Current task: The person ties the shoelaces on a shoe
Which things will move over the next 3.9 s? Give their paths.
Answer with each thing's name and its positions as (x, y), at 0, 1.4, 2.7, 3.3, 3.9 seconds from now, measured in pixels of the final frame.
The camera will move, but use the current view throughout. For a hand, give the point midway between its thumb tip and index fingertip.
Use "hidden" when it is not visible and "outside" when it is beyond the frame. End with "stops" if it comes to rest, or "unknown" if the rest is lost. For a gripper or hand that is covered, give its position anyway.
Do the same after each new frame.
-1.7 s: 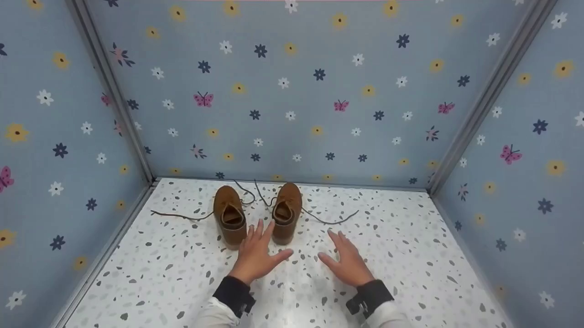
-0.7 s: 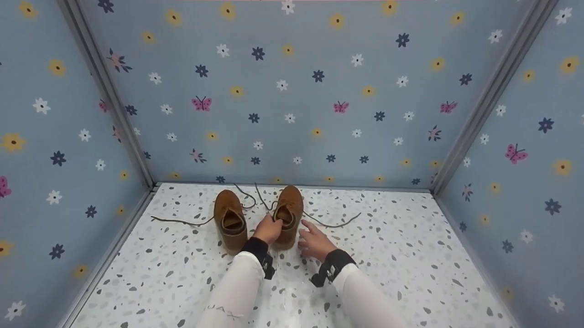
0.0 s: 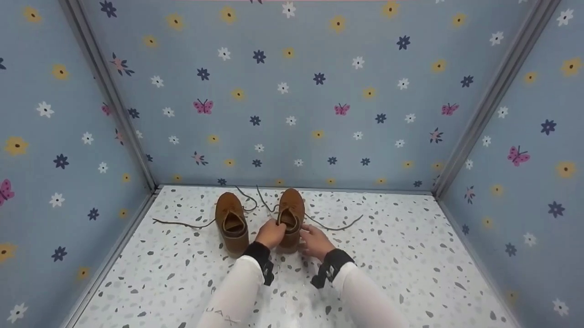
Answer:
brown suede shoe: (290, 219) (316, 247) (321, 260) stops
brown shoelace: (304, 215) (329, 238) (335, 250) stops
left hand: (275, 219) (303, 251) (306, 264) (300, 246) (301, 246)
right hand: (292, 223) (320, 250) (327, 265) (338, 253) (345, 242)

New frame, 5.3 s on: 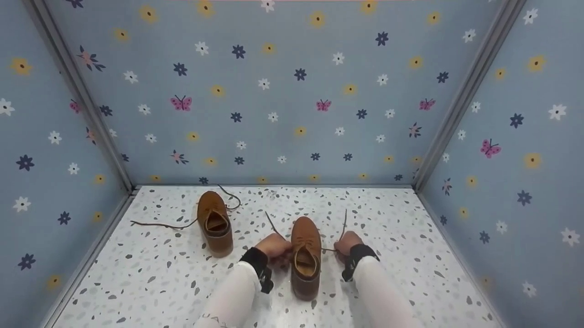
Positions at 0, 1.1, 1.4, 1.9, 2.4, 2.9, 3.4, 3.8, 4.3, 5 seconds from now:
brown shoelace: (319, 249) (319, 248) (320, 248) (323, 246) (322, 245) (323, 239) (323, 235) (321, 227) (317, 222) (318, 223)
left hand: (284, 248) (283, 225) (291, 216) (307, 228) (298, 227) (297, 230) (301, 230) (304, 232) (306, 234) (309, 239)
right hand: (331, 244) (332, 244) (331, 240) (336, 237) (333, 228) (330, 216) (326, 209) (318, 204) (307, 204) (311, 201)

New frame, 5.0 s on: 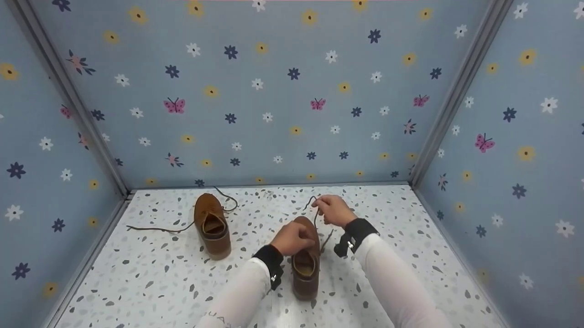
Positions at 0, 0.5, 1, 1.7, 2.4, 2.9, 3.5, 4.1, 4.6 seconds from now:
brown shoelace: (316, 222) (320, 230) (319, 232) (317, 237) (315, 237) (316, 236) (318, 236) (317, 234) (317, 231)
left hand: (306, 238) (305, 236) (304, 234) (301, 233) (299, 230) (300, 230) (299, 221) (298, 231) (292, 233)
right hand: (308, 200) (318, 207) (317, 234) (311, 248) (312, 248) (315, 245) (326, 242) (332, 239) (329, 233)

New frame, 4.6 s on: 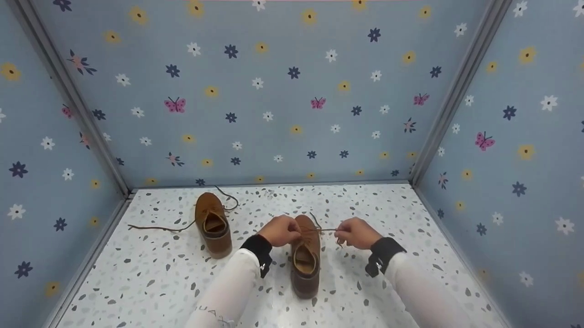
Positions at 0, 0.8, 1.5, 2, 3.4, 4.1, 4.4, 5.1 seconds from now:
brown shoelace: (318, 230) (317, 228) (315, 229) (314, 232) (308, 240) stops
right hand: (329, 232) (322, 221) (315, 230) (316, 234) (307, 254) (308, 247) (308, 246) (316, 249)

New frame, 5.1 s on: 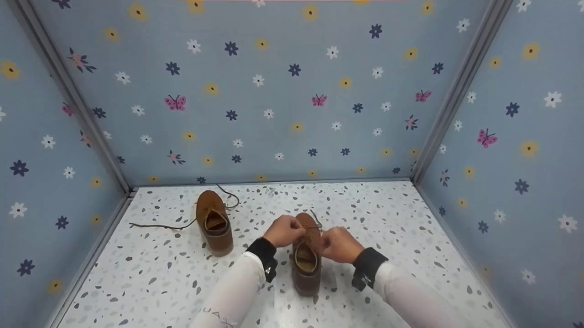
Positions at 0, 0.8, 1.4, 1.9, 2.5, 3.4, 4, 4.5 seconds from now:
brown shoelace: (309, 236) (308, 235) (307, 236) (308, 236) (308, 234) (306, 235) (313, 231) (318, 228)
right hand: (318, 247) (304, 240) (305, 246) (307, 244) (307, 225) (302, 230) (314, 222) (331, 210)

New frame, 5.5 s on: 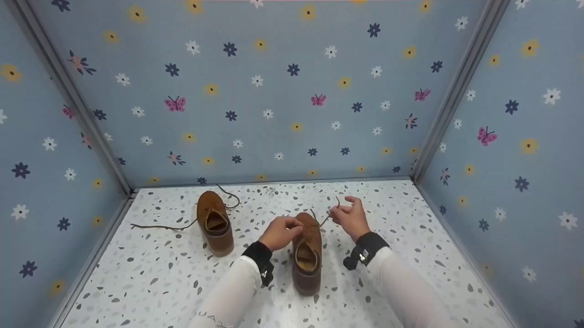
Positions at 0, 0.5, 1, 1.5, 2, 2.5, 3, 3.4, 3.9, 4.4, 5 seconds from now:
brown shoelace: (318, 228) (315, 229) (313, 232) (311, 231) (310, 230) (309, 232) (309, 233) (308, 233) (307, 235) stops
left hand: (296, 224) (296, 219) (298, 219) (294, 215) (291, 209) (287, 205) (289, 211) (284, 208) (279, 209) (273, 216) (269, 220)
right hand: (330, 199) (325, 203) (318, 209) (325, 207) (319, 207) (319, 206) (314, 207) (316, 207) (319, 207) (328, 210) (331, 213)

